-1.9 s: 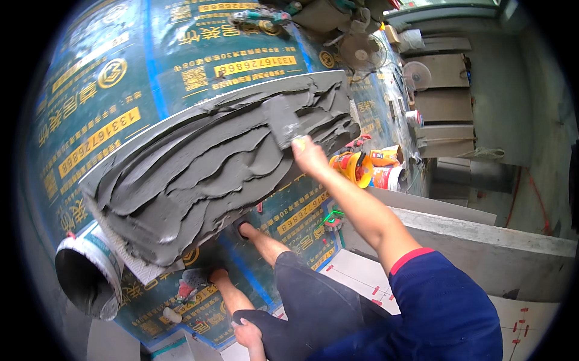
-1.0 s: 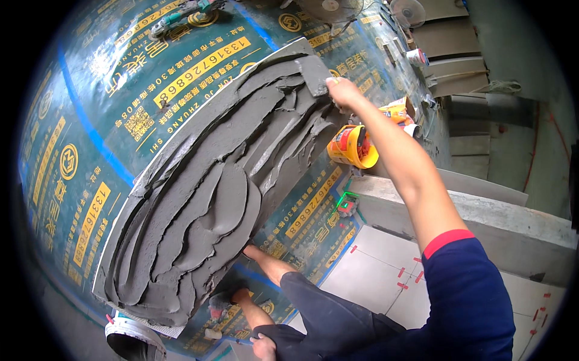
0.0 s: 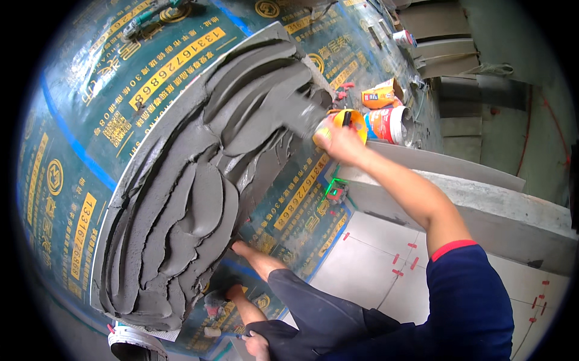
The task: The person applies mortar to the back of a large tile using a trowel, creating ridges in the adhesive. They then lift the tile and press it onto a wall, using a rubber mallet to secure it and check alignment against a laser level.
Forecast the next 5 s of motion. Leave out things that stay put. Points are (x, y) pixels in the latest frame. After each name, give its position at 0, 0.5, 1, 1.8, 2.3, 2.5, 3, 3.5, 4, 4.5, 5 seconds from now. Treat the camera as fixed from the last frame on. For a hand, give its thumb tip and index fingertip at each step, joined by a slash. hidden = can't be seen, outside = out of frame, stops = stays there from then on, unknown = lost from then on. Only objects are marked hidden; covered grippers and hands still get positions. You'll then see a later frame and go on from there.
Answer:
flat trowel with yellow-green handle: (301, 116) (309, 134) (333, 103) (332, 82) (323, 77) (311, 60) (315, 59) (327, 67) (215, 78) (219, 121) (148, 220)
left hand: (251, 331)/(241, 337) (248, 331)/(241, 338) (243, 332)/(235, 340) (238, 330)/(228, 336) (239, 330)/(228, 336) (236, 329)/(226, 336) (240, 330)/(230, 335) (241, 330)/(231, 336) (242, 330)/(234, 336) (246, 331)/(235, 337) (249, 333)/(239, 336)
right hand: (319, 136)/(327, 124) (330, 149)/(335, 139) (344, 111)/(340, 117) (337, 88)/(342, 92) (341, 79)/(337, 87) (323, 58)/(320, 66) (327, 52)/(323, 61) (331, 68)/(330, 77) (229, 81)/(225, 88) (243, 132)/(246, 115) (163, 238)/(172, 236)

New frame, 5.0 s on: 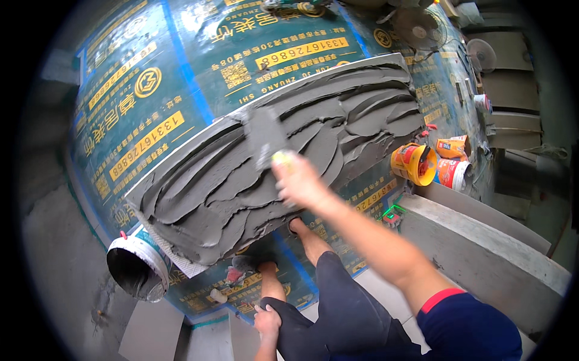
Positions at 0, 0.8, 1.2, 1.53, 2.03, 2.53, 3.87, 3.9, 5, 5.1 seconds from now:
flat trowel with yellow-green handle: (267, 143) (286, 165) (208, 235) (183, 227) (197, 215) (186, 211) (252, 229) (268, 219) (369, 157) (338, 178)
left hand: (268, 306)/(254, 307) (277, 311)/(267, 312) (283, 310)/(273, 310) (282, 310)/(272, 310) (282, 313)/(272, 312) (278, 315)/(268, 313) (275, 315)/(265, 312) (275, 314)/(265, 312) (280, 311)/(267, 311) (281, 310)/(267, 310)
right hand: (274, 163)/(278, 168) (303, 174)/(305, 181) (228, 253)/(231, 232) (196, 234)/(208, 222) (207, 226)/(222, 223) (199, 219)/(208, 223) (273, 249)/(286, 234) (286, 240)/(300, 226) (385, 166)/(380, 174) (355, 192)/(354, 189)

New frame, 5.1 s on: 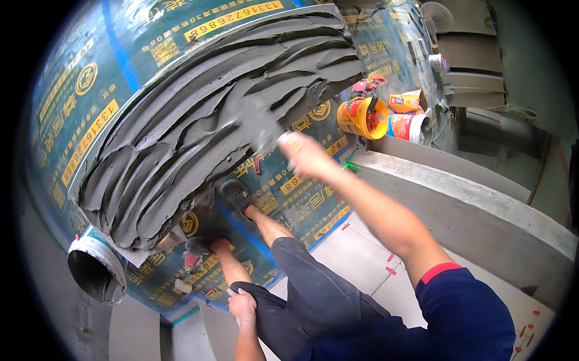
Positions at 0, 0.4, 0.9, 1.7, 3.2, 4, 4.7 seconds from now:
flat trowel with yellow-green handle: (262, 129) (347, 95) (225, 192) (298, 152) (167, 234) (91, 259) (116, 251)
left hand: (239, 290)/(227, 291) (240, 290)/(227, 292) (238, 293)/(226, 295) (233, 292)/(220, 294) (245, 293)/(233, 293) (237, 291)/(227, 291) (229, 297)/(218, 297)
right hand: (282, 141)/(284, 140) (357, 103)/(359, 105) (250, 209)/(256, 196) (290, 177)/(293, 179) (204, 246)/(199, 239) (88, 249)/(87, 244) (115, 255)/(114, 254)

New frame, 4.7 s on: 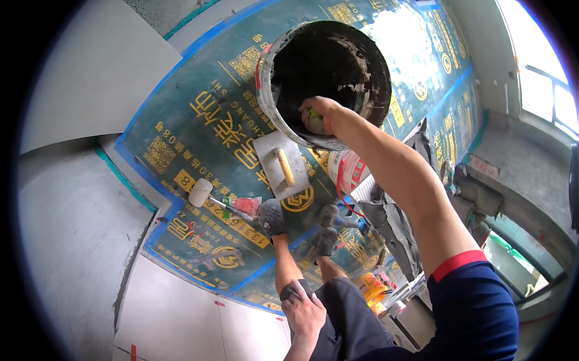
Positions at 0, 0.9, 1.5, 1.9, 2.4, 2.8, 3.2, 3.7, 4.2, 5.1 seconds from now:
flat trowel with yellow-green handle: (312, 116) (332, 75) (406, 201) (437, 213) (406, 217) (377, 221) (404, 236) (415, 189) (417, 205) (419, 145)
left hand: (313, 297)/(291, 281) (304, 297)/(285, 282) (298, 298)/(282, 284) (293, 298)/(279, 287) (287, 296)/(272, 283) (283, 297)/(269, 283) (284, 295)/(269, 281) stops
right hand: (299, 107)/(305, 108) (331, 105)/(333, 110) (412, 229)/(415, 224) (437, 236)/(425, 242) (404, 239)/(404, 242) (379, 242)/(366, 252) (408, 251)/(396, 260) (416, 215)/(423, 214) (429, 226)/(413, 237) (426, 156)/(411, 170)

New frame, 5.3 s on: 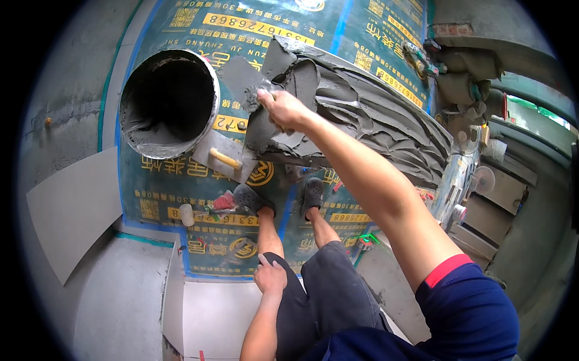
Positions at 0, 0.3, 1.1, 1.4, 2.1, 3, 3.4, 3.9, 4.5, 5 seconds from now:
flat trowel with yellow-green handle: (248, 88) (291, 72) (339, 100) (292, 109) (361, 159) (358, 172) (383, 149) (315, 176) (355, 181) (327, 193)
right hand: (261, 91)/(269, 112) (305, 79)/(306, 98) (342, 105)/(334, 121) (297, 123)/(300, 136) (368, 170)/(358, 186) (368, 185)/(354, 194) (383, 163)/(381, 173) (318, 202)/(321, 203) (342, 206)/(342, 205) (336, 222)/(338, 218)

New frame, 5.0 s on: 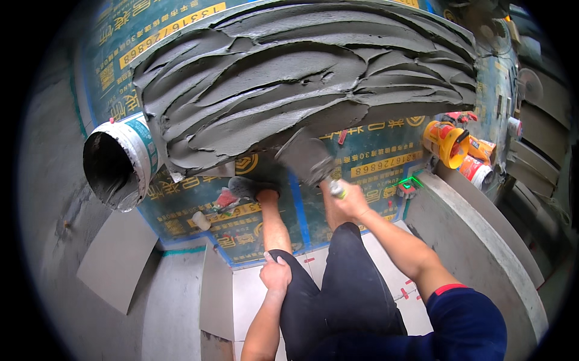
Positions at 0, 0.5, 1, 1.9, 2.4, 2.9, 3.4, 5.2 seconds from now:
flat trowel with yellow-green handle: (311, 161) (229, 172) (216, 201) (142, 112) (173, 201) (345, 114) (379, 103) (120, 237)
left hand: (280, 259)/(265, 254) (286, 259)/(270, 255) (282, 255)/(266, 251) (264, 251)/(251, 246) (273, 250)/(258, 245) (269, 246)/(252, 244) (262, 243)/(243, 239) (277, 246)/(265, 243)
right hand: (332, 195)/(334, 188) (255, 205)/(257, 196) (251, 226)/(254, 214) (145, 131)/(173, 129) (184, 220)/(200, 215) (352, 159)/(362, 151) (392, 135)/(393, 139) (153, 274)/(151, 254)

